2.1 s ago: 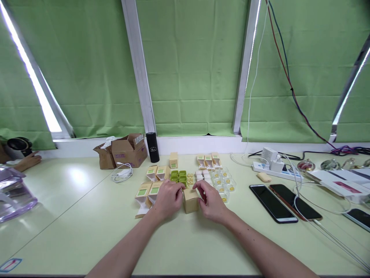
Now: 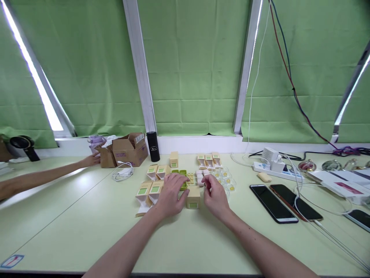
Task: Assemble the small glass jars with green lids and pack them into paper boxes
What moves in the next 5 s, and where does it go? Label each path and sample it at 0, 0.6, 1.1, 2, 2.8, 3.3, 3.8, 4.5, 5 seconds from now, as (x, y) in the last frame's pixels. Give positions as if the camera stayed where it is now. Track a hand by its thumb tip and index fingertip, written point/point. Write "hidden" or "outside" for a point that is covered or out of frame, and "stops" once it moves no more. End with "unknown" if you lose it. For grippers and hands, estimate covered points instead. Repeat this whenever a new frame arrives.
small tan paper box with green label: (194, 198) (195, 198) (186, 165) hidden hidden hidden hidden (181, 158) (181, 158)
left hand: (187, 189)/(190, 184) (194, 201)/(201, 189) (187, 169)/(190, 159) (184, 166)/(186, 159) (189, 168)/(188, 161) unknown
right hand: (207, 191)/(203, 184) (205, 187)/(204, 181) (197, 201)/(194, 200) (191, 210)/(187, 210) (190, 210)/(186, 210) (190, 211)/(186, 211) (190, 212)/(188, 213) (191, 208)/(189, 207) (193, 207)/(191, 205)

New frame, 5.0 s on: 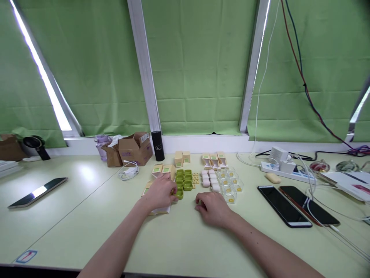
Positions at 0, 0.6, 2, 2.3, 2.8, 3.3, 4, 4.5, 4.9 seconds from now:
green square lid: (179, 194) (187, 196) (201, 185) (201, 185) (201, 187) (201, 186) (201, 183) (202, 185) (200, 190)
left hand: (176, 199)/(174, 197) (182, 197)/(182, 203) (194, 192)/(199, 180) (195, 190)/(198, 180) (196, 190)/(194, 189) (197, 187)/(194, 192) (193, 183)/(192, 189) (195, 190)/(196, 180) (198, 193)/(204, 183)
right hand: (200, 207)/(198, 205) (201, 206)/(196, 194) (203, 192)/(204, 178) (203, 191)/(204, 179) (205, 185)/(200, 179) (206, 182)/(201, 180) (200, 191)/(201, 178) (203, 188)/(202, 182) (200, 190)/(198, 184)

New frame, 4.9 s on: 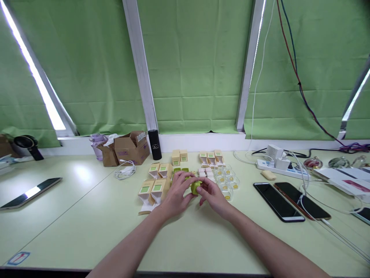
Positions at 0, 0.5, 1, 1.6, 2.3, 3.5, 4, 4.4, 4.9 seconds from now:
green square lid: (195, 188) (186, 177) (188, 178) (186, 177) (191, 182) (194, 185) (194, 187) stops
small gold metal ring fitting: hidden hidden hidden (195, 192) (202, 181) (200, 184) (198, 185) (197, 187) hidden
left hand: (194, 191)/(200, 181) (187, 182)/(185, 171) (191, 185)/(186, 172) (188, 182)/(184, 171) (191, 188)/(190, 177) (192, 191)/(193, 179) (194, 193)/(195, 180) stops
right hand: (196, 187)/(194, 181) (198, 195)/(191, 190) (192, 198)/(188, 191) (199, 191)/(195, 194) (203, 177)/(202, 183) (200, 185)/(199, 183) (202, 186)/(196, 185) (202, 185)/(196, 188) (201, 186)/(196, 189)

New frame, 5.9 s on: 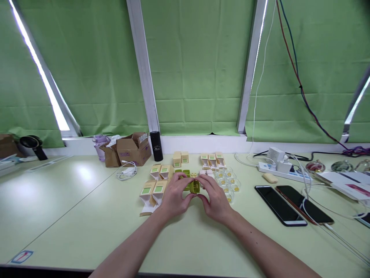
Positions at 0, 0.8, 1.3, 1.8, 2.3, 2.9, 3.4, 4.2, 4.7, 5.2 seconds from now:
left hand: (194, 192)/(197, 180) (190, 184)/(191, 187) (194, 188)/(193, 190) (195, 187)/(193, 190) (196, 187)/(193, 190) (196, 187)/(192, 190) (195, 186)/(191, 190) (195, 186)/(191, 189) (195, 185)/(190, 189) (190, 182)/(188, 182)

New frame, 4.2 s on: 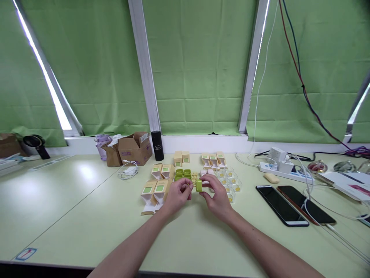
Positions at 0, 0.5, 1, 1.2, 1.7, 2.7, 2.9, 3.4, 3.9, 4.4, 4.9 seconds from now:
left hand: (196, 185)/(192, 189) (196, 185)/(191, 189) (191, 181)/(189, 182) (190, 183)/(189, 176) (196, 191)/(198, 179) (195, 190)/(197, 178) (195, 190)/(197, 179) (196, 190)/(197, 178) (193, 187)/(196, 176) (197, 192)/(199, 179) (200, 194)/(201, 180)
right hand: (203, 192)/(199, 180) (203, 191)/(199, 180) (204, 191)/(200, 178) (204, 191)/(199, 176) (204, 192)/(197, 181) (203, 189)/(195, 187) (204, 190)/(195, 187) (203, 190)/(195, 184) (205, 180)/(203, 184) (205, 178)/(203, 190) (205, 177)/(203, 189)

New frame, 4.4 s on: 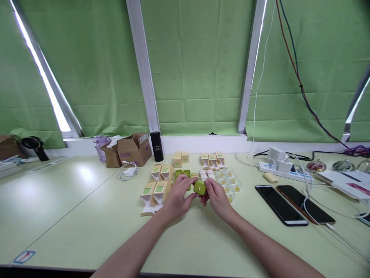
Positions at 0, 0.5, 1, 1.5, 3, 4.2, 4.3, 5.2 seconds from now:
green square lid: (199, 188) (200, 189) (195, 184) (188, 178) (187, 182) (190, 182) (190, 182) (195, 188)
small gold metal ring fitting: (199, 188) (200, 189) (192, 182) (182, 181) hidden hidden hidden hidden
white rounded inner cap: hidden hidden hidden (212, 184) (205, 179) (204, 182) (204, 181) (201, 186)
left hand: (196, 192)/(199, 179) (199, 194)/(201, 180) (197, 191)/(196, 179) (192, 185)/(185, 173) (193, 190)/(184, 177) (195, 190)/(188, 177) (194, 190)/(189, 177) (197, 195)/(196, 182)
right hand: (205, 179)/(203, 190) (204, 178)/(202, 189) (206, 176)/(203, 182) (215, 187)/(211, 184) (210, 178)/(206, 177) (204, 182)/(203, 181) (204, 182)/(203, 179) (198, 187)/(199, 186)

